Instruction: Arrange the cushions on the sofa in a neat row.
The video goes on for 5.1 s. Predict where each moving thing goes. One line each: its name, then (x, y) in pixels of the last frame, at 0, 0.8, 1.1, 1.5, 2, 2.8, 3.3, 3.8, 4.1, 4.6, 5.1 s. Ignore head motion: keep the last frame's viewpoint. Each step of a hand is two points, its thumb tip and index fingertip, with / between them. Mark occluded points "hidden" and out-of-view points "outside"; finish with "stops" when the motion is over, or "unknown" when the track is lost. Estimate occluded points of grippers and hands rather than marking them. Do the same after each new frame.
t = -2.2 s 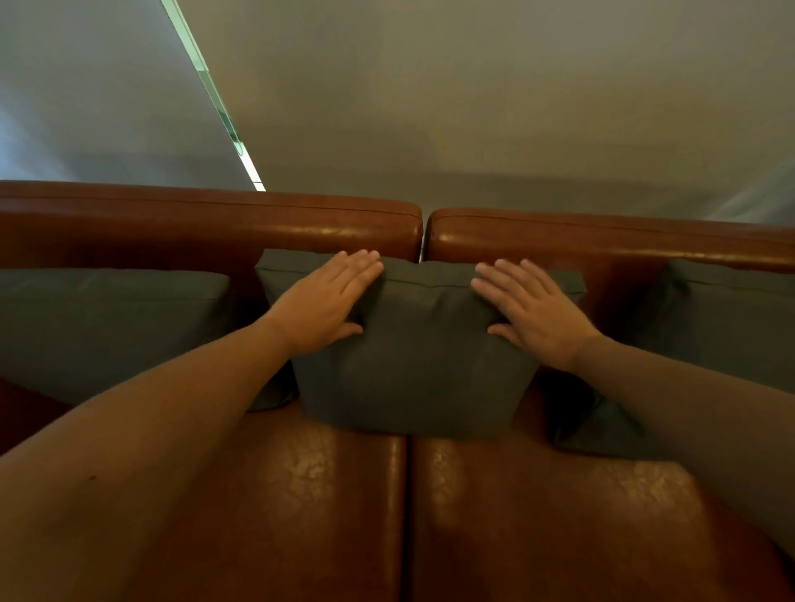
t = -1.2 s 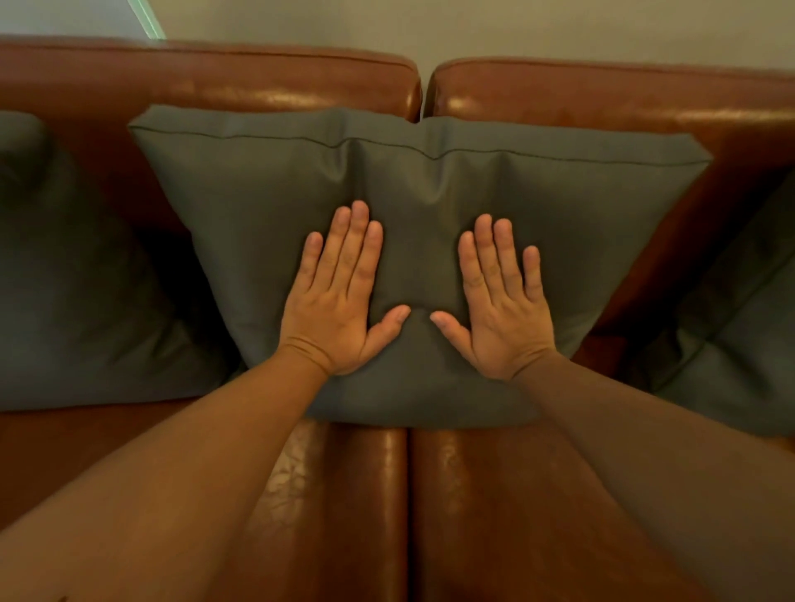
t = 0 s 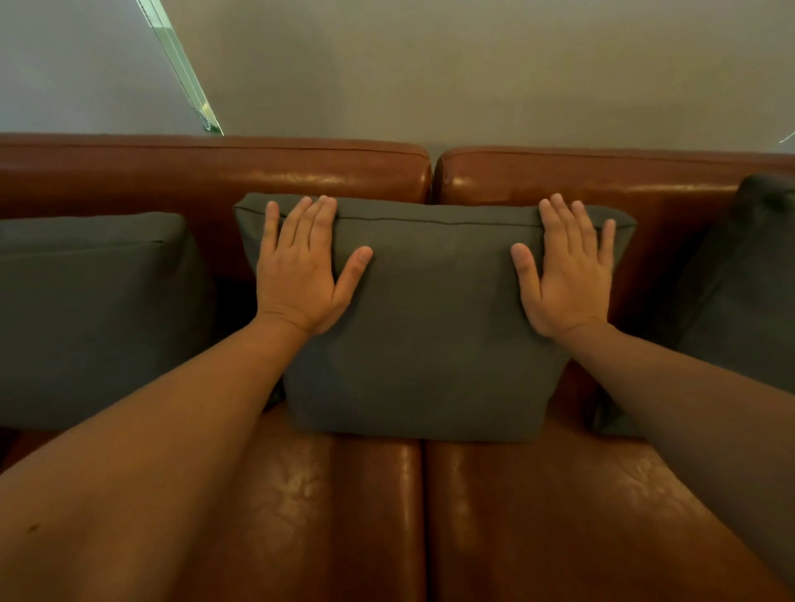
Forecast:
dark grey cushion: (429, 320) (408, 322) stops
dark grey cushion: (733, 317) (733, 317) (733, 317) (733, 317) (745, 332) outside outside outside outside (774, 373) (766, 352)
left hand: (363, 246)/(326, 201) outside outside outside outside/(691, 190) outside/(737, 260) outside outside outside outside outside
right hand: (517, 243)/(546, 202) outside outside outside outside outside outside outside outside outside outside

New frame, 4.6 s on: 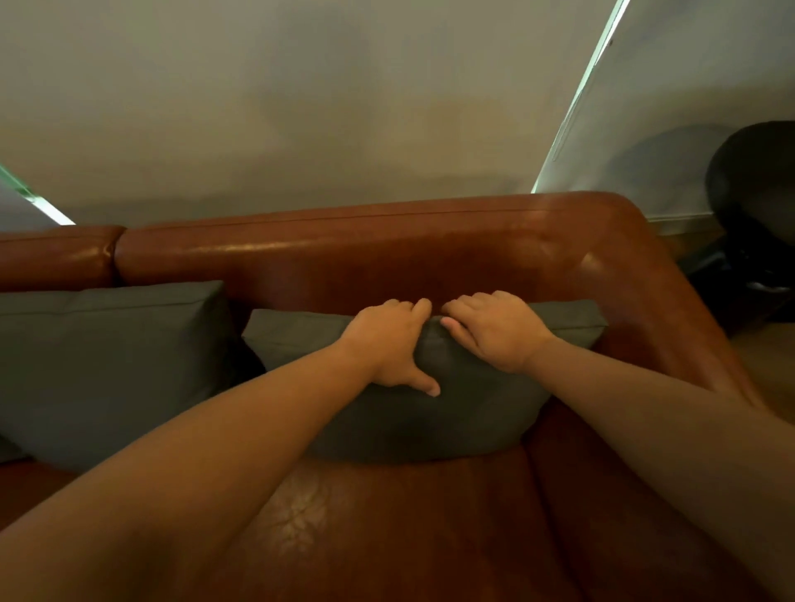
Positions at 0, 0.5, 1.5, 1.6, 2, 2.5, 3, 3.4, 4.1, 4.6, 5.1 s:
dark grey cushion: (422, 382) (419, 365) (415, 351) (414, 351) (417, 355) stops
left hand: (440, 393)/(425, 318) (358, 369)/(361, 275) (346, 374)/(334, 286) (346, 373)/(330, 288) (354, 375)/(361, 270) (356, 349)/(347, 286) (350, 346)/(335, 264) (336, 331)/(312, 262) (63, 419)/(42, 334) outside outside
right hand: (444, 320)/(445, 314) (483, 371)/(490, 273) (502, 362)/(510, 273) (510, 359)/(514, 275) (502, 349)/(467, 251) (480, 346)/(473, 279) (482, 352)/(473, 273) (466, 323)/(451, 258) (218, 415)/(196, 360) (100, 441)/(108, 355) (117, 378)/(124, 269)

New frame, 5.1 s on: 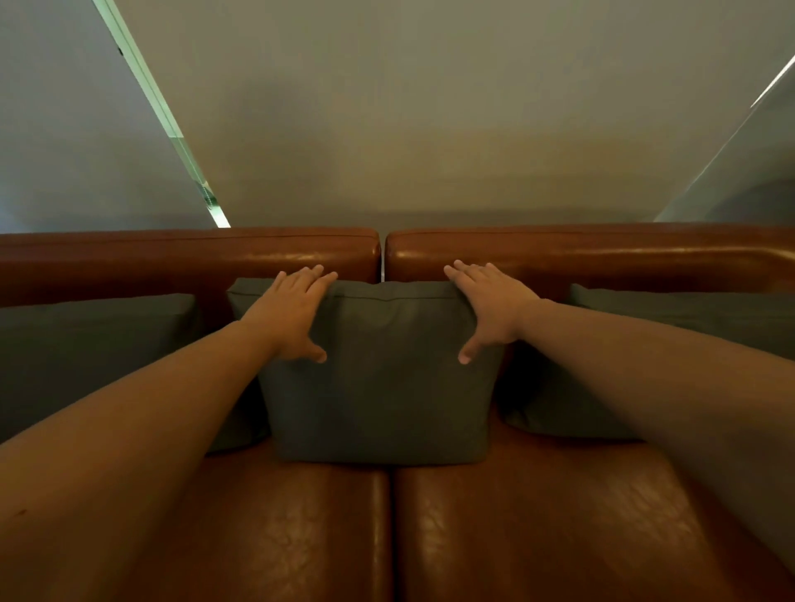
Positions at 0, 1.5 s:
right hand: (456, 360)/(445, 263) (458, 367)/(454, 280)

